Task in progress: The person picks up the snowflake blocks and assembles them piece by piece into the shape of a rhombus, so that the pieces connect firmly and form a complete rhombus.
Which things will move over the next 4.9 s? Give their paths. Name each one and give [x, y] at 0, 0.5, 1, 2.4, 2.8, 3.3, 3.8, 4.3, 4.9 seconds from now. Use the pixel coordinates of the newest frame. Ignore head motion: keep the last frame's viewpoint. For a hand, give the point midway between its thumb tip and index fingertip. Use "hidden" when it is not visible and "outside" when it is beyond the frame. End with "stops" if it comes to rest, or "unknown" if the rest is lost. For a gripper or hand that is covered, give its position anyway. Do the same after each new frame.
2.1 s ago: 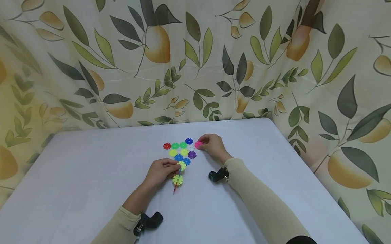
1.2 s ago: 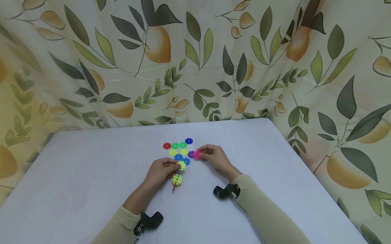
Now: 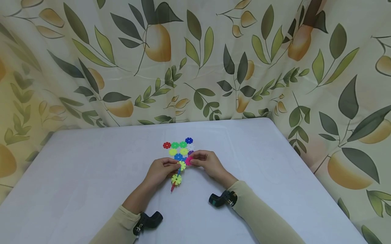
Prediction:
pink snowflake block: [189, 161] [188, 162] [186, 163] [184, 159] [184, 159] [184, 159] [183, 158] stops
right hand: [196, 159] [195, 160] [194, 161] [202, 149] [199, 152] [199, 153] [199, 152] [199, 150] [196, 150]

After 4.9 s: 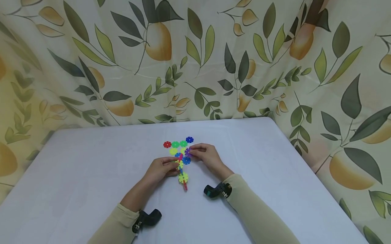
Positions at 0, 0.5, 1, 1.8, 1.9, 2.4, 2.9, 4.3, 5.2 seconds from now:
chain of yellow, blue and red snowflake blocks: [182, 173] [183, 174] [183, 175] [183, 178] [183, 178] [182, 177] [181, 179] [180, 179] [180, 184]
pink snowflake block: [181, 157] [182, 158] [182, 160] [180, 162] [180, 162] [180, 162] [180, 164] [180, 165] [178, 169]
purple snowflake block: [188, 152] [186, 151] [184, 152] [182, 155] [182, 155] [182, 155] [182, 156] [182, 159] [180, 163]
right hand: [197, 149] [195, 149] [193, 150] [191, 152] [190, 152] [190, 153] [190, 155] [191, 157] [188, 160]

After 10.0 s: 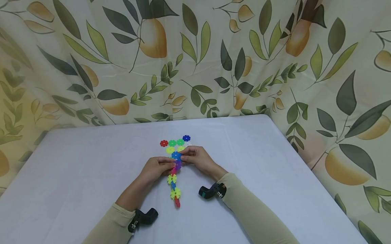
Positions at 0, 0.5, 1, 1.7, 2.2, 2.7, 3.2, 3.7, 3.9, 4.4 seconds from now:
dark blue snowflake block: [186, 138] [186, 138] [186, 138] [186, 138] [186, 138] [186, 137] [187, 137] [189, 137] [190, 140] [187, 147]
right hand: [187, 156] [186, 156] [186, 154] [195, 136] [194, 136] [192, 136] [193, 137] [198, 136] [198, 138] [196, 144]

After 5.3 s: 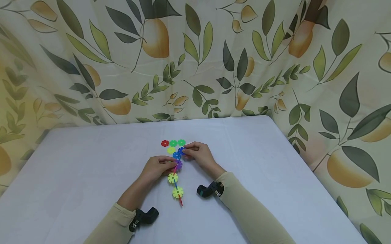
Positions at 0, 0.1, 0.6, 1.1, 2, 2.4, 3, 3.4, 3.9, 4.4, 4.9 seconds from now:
white snowflake block: [189, 145] [189, 145] [189, 145] [189, 145] [189, 145] [189, 145] [189, 145] [190, 144] [190, 147] [187, 156] [184, 158]
left hand: [184, 162] [184, 162] [184, 162] [183, 161] [181, 154] stops
right hand: [190, 149] [189, 149] [188, 150] [188, 151] [185, 152] [198, 144] [196, 144] [197, 144] [198, 147] [195, 155] [193, 159]

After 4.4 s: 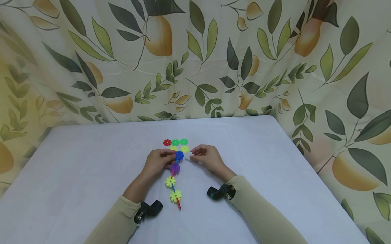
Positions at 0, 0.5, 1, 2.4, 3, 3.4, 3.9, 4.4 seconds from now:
white snowflake block: [189, 156] [187, 158] [186, 159] [184, 160] [182, 160] [182, 161] [178, 161] [176, 161]
right hand: [197, 155] [196, 159] [194, 160] [191, 162] [190, 162] [189, 162] [195, 155] [193, 145]

